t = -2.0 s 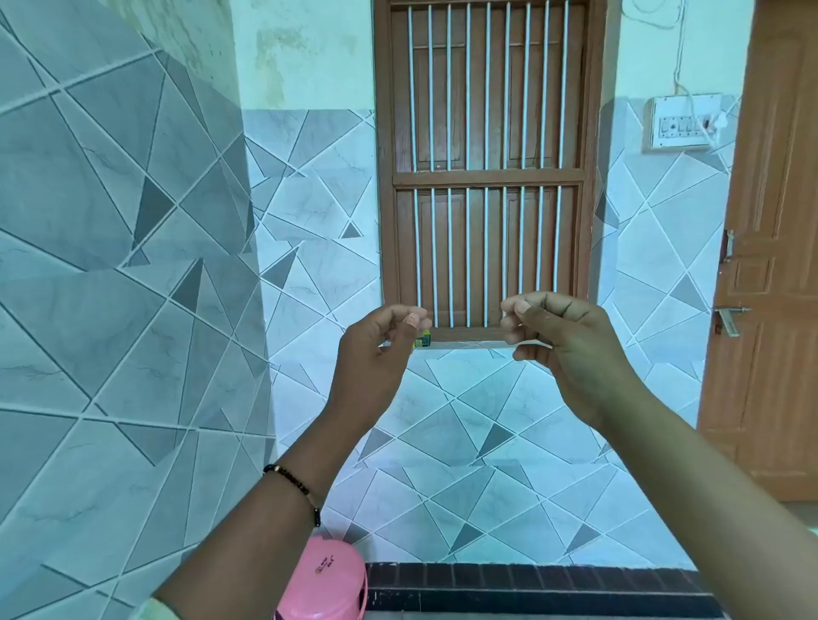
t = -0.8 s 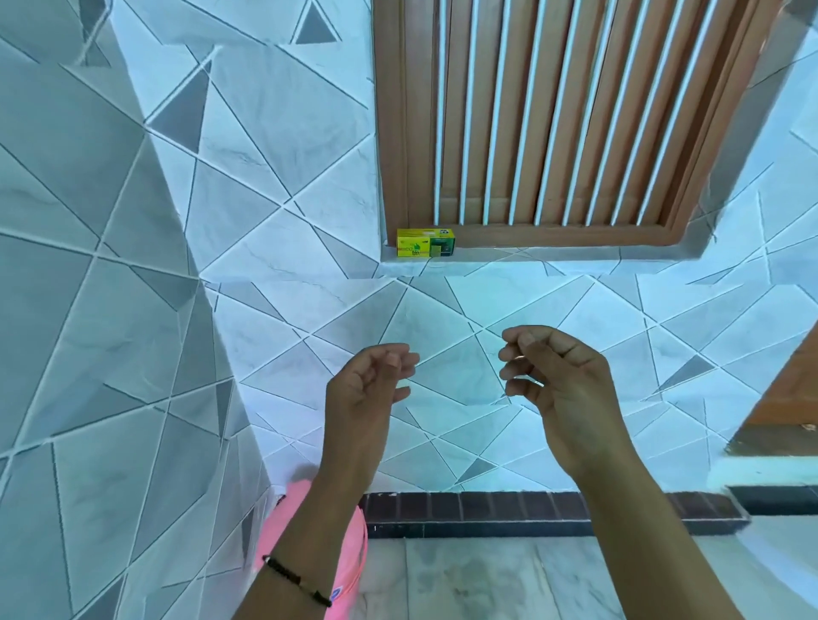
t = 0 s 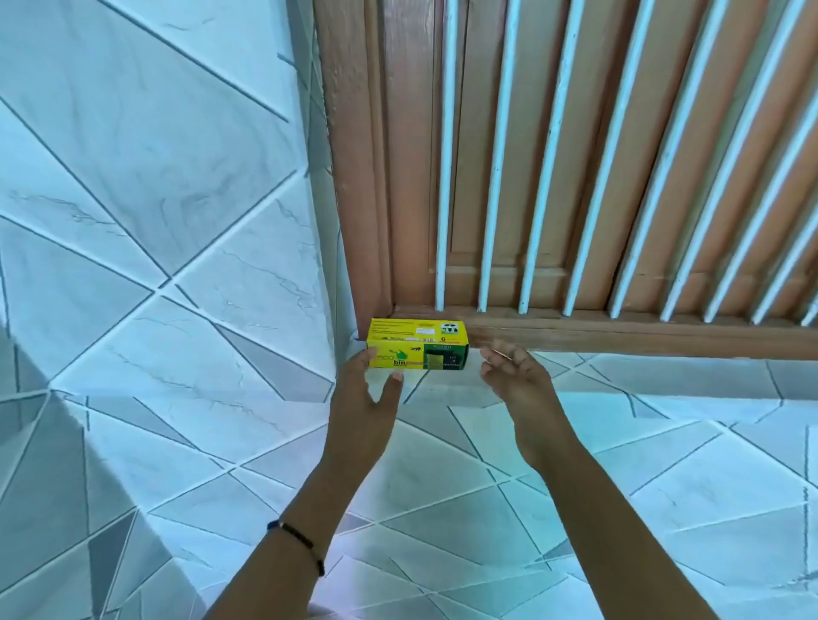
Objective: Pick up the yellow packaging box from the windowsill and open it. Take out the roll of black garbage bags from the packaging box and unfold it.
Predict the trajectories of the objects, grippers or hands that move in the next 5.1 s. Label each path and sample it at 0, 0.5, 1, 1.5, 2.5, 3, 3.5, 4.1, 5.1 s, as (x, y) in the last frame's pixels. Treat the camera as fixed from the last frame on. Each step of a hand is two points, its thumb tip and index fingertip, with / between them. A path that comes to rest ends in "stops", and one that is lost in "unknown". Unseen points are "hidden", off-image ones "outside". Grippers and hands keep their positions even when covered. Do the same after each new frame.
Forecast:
yellow packaging box: (417, 345) (424, 359) (319, 579) outside outside outside outside (407, 410) (439, 361)
roll of black garbage bags: hidden hidden hidden hidden hidden outside outside (582, 619) (570, 611)
left hand: (396, 369)/(379, 347) (402, 386)/(386, 363) (339, 584)/(237, 537) outside outside/(330, 584) outside/(297, 567) outside/(395, 603) (403, 384)/(350, 366) (412, 348)/(360, 347)
right hand: (481, 372)/(482, 344) (455, 370)/(463, 336) outside/(381, 566) outside outside outside outside outside/(582, 590) outside/(591, 606)

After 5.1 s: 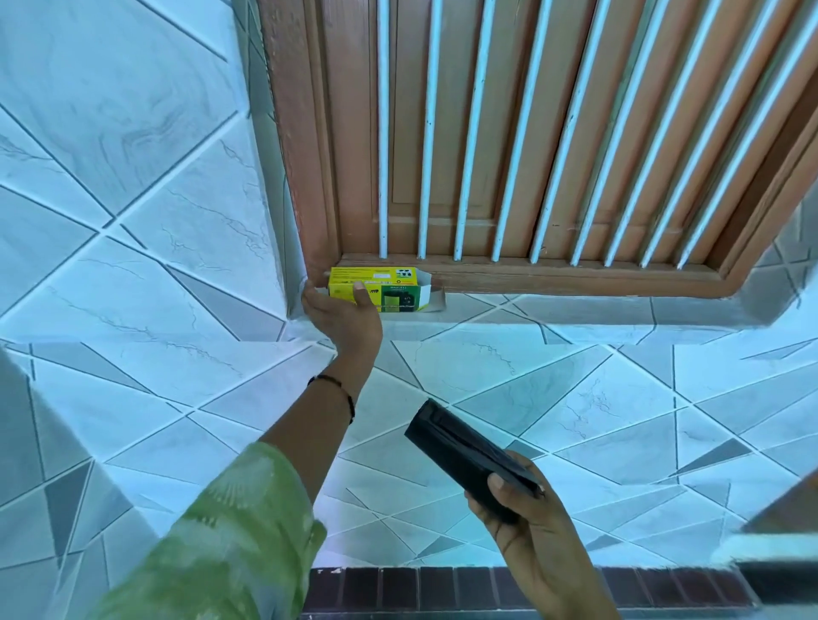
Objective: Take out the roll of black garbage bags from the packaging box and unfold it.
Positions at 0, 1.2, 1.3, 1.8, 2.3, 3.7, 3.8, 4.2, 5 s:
roll of black garbage bags: (473, 460) (325, 540) (326, 546) (319, 558) (335, 574) (296, 569) (300, 564) (294, 576) (279, 566)
single black garbage bag: hidden hidden hidden hidden hidden (415, 516) (416, 518) (380, 535) (391, 554)
left hand: (357, 284)/(310, 285) (361, 521)/(358, 498) (366, 529)/(359, 505) (340, 519)/(363, 510) (368, 543)/(392, 523) (320, 507)/(342, 506) (322, 500)/(344, 497) (299, 503)/(340, 518) (275, 494)/(320, 517)
right hand: (486, 491)/(491, 460) (422, 510)/(417, 531) (411, 521)/(399, 531) (440, 506)/(420, 525) (403, 541)/(388, 536) (505, 493)/(464, 460) (469, 530)/(417, 489) (426, 499)/(396, 484) (469, 534)/(427, 473)

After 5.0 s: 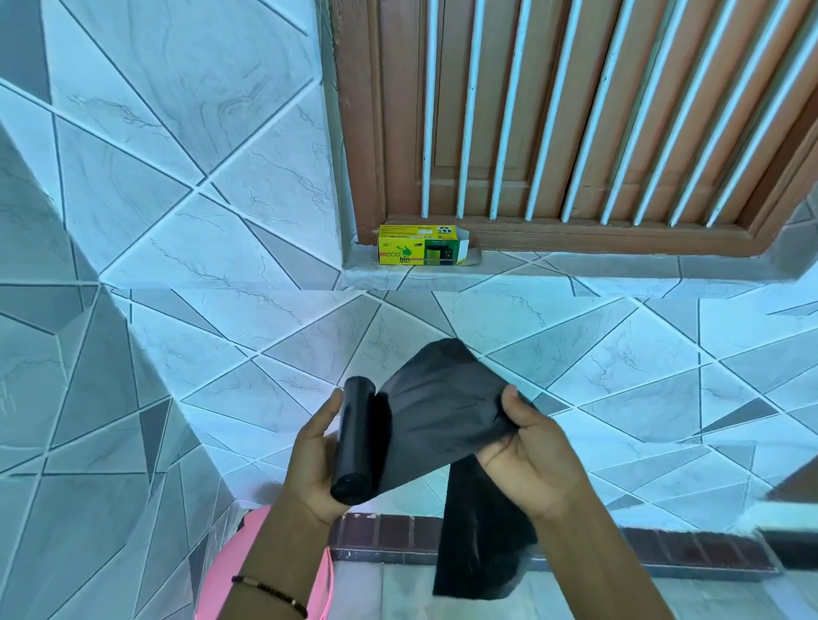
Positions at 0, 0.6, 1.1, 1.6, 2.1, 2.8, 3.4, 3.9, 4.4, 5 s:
roll of black garbage bags: (355, 440) (360, 442) (381, 445) (373, 448) (368, 452) (379, 453) (394, 449) (395, 459) (401, 467) (410, 461)
single black garbage bag: (447, 422) (446, 432) (446, 434) (453, 436) (496, 471) (420, 515) (469, 482) (476, 494) (467, 511) (467, 502)
left hand: (350, 388)/(386, 407) (364, 393)/(392, 394) (391, 401)/(421, 398) (380, 402)/(403, 408) (370, 398)/(389, 404) (429, 427)/(432, 419) (416, 396)/(440, 404) (421, 414)/(442, 418) (417, 413)/(443, 415) (434, 408)/(438, 407)
right hand: (512, 396)/(473, 373) (472, 402)/(457, 391) (475, 393)/(440, 391) (502, 405)/(468, 387) (590, 432)/(583, 414) (428, 440)/(424, 445) (442, 394)/(430, 411) (450, 412)/(439, 431) (436, 402)/(445, 429) (446, 398)/(447, 424)

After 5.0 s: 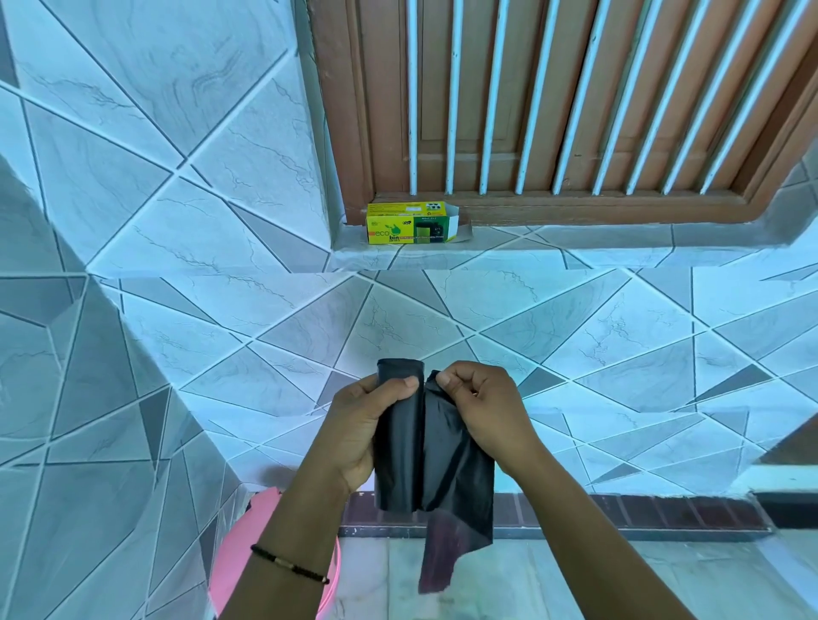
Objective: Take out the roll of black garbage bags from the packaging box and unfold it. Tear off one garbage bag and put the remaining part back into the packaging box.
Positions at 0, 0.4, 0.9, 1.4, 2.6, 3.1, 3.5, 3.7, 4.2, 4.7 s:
yellow packaging box: (412, 222) (412, 222) (412, 222) (412, 222) (415, 218) (420, 237) (391, 304) (370, 312) (365, 338) (377, 343)
roll of black garbage bags: (400, 436) (384, 414) (373, 433) (298, 410) (496, 275) (520, 262) (466, 294) (448, 310) (443, 341) (424, 337)
single black garbage bag: (458, 473) (463, 442) (456, 449) (495, 444) (486, 362) (501, 351) (468, 379) (455, 412) (452, 456) (458, 456)
left hand: (423, 383)/(427, 383) (379, 366)/(382, 363) (386, 386)/(400, 385) (314, 369)/(318, 364) (423, 231)/(404, 199) (412, 264)/(406, 222) (396, 330)/(379, 289) (379, 335)/(359, 294) (366, 358)/(362, 309) (381, 375)/(371, 324)
right hand: (436, 373)/(437, 398) (461, 357)/(476, 391) (462, 363)/(459, 391) (515, 366)/(525, 398) (509, 288)/(515, 278) (536, 276)/(545, 271) (472, 314)/(492, 280) (459, 333)/(474, 306) (448, 345)/(470, 327) (458, 354)/(453, 353)

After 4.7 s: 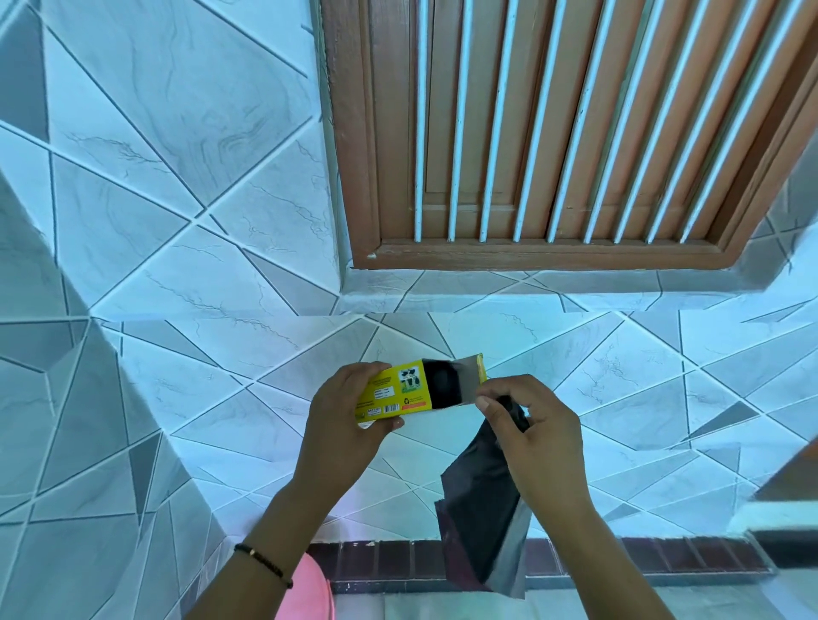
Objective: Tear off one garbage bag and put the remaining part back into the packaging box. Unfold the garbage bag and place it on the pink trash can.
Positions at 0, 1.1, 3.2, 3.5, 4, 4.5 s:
yellow packaging box: (399, 390) (425, 396) (410, 263) (401, 266) stops
single black garbage bag: (486, 505) (486, 514) (490, 428) (485, 432) (450, 451) (449, 433)
left hand: (399, 421)/(390, 369) (433, 427)/(414, 371) (395, 274)/(398, 244) (483, 366)/(484, 397) (443, 353)/(444, 349) (437, 402)/(439, 405)
right hand: (479, 401)/(476, 400) (470, 392)/(470, 367) (486, 349)/(490, 335) (493, 349)/(498, 341) (460, 420)/(452, 409) (464, 398)/(457, 390)

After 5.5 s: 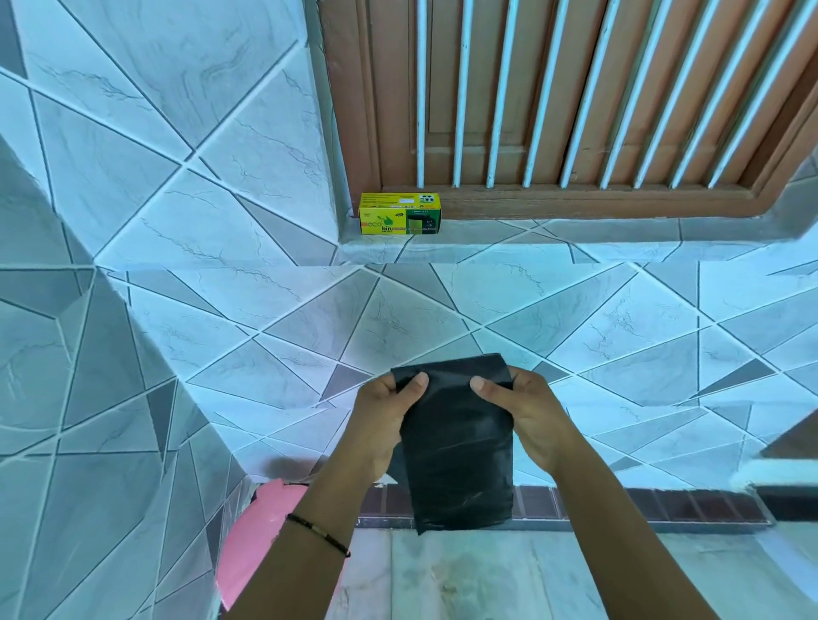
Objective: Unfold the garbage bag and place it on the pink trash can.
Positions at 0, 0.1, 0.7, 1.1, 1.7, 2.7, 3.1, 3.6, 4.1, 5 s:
single black garbage bag: (456, 445) (450, 438) (450, 431) (444, 420) (447, 440) (486, 480) (474, 462) (451, 434) (483, 429) (466, 470)
left hand: (427, 375)/(434, 376) (417, 362)/(429, 365) (430, 388)/(435, 387) (430, 387)/(431, 391) (424, 397)/(428, 399) (497, 445)/(476, 408) (452, 411)/(455, 418) (398, 403)/(402, 399) (463, 417)/(462, 399) (459, 417)/(458, 406)
right hand: (469, 382)/(463, 373) (460, 403)/(457, 391) (462, 392)/(460, 388) (461, 395)/(456, 397) (470, 413)/(461, 412) (467, 409)/(468, 416) (465, 411)/(459, 412) (506, 394)/(503, 391) (498, 388)/(494, 386) (469, 416)/(466, 406)

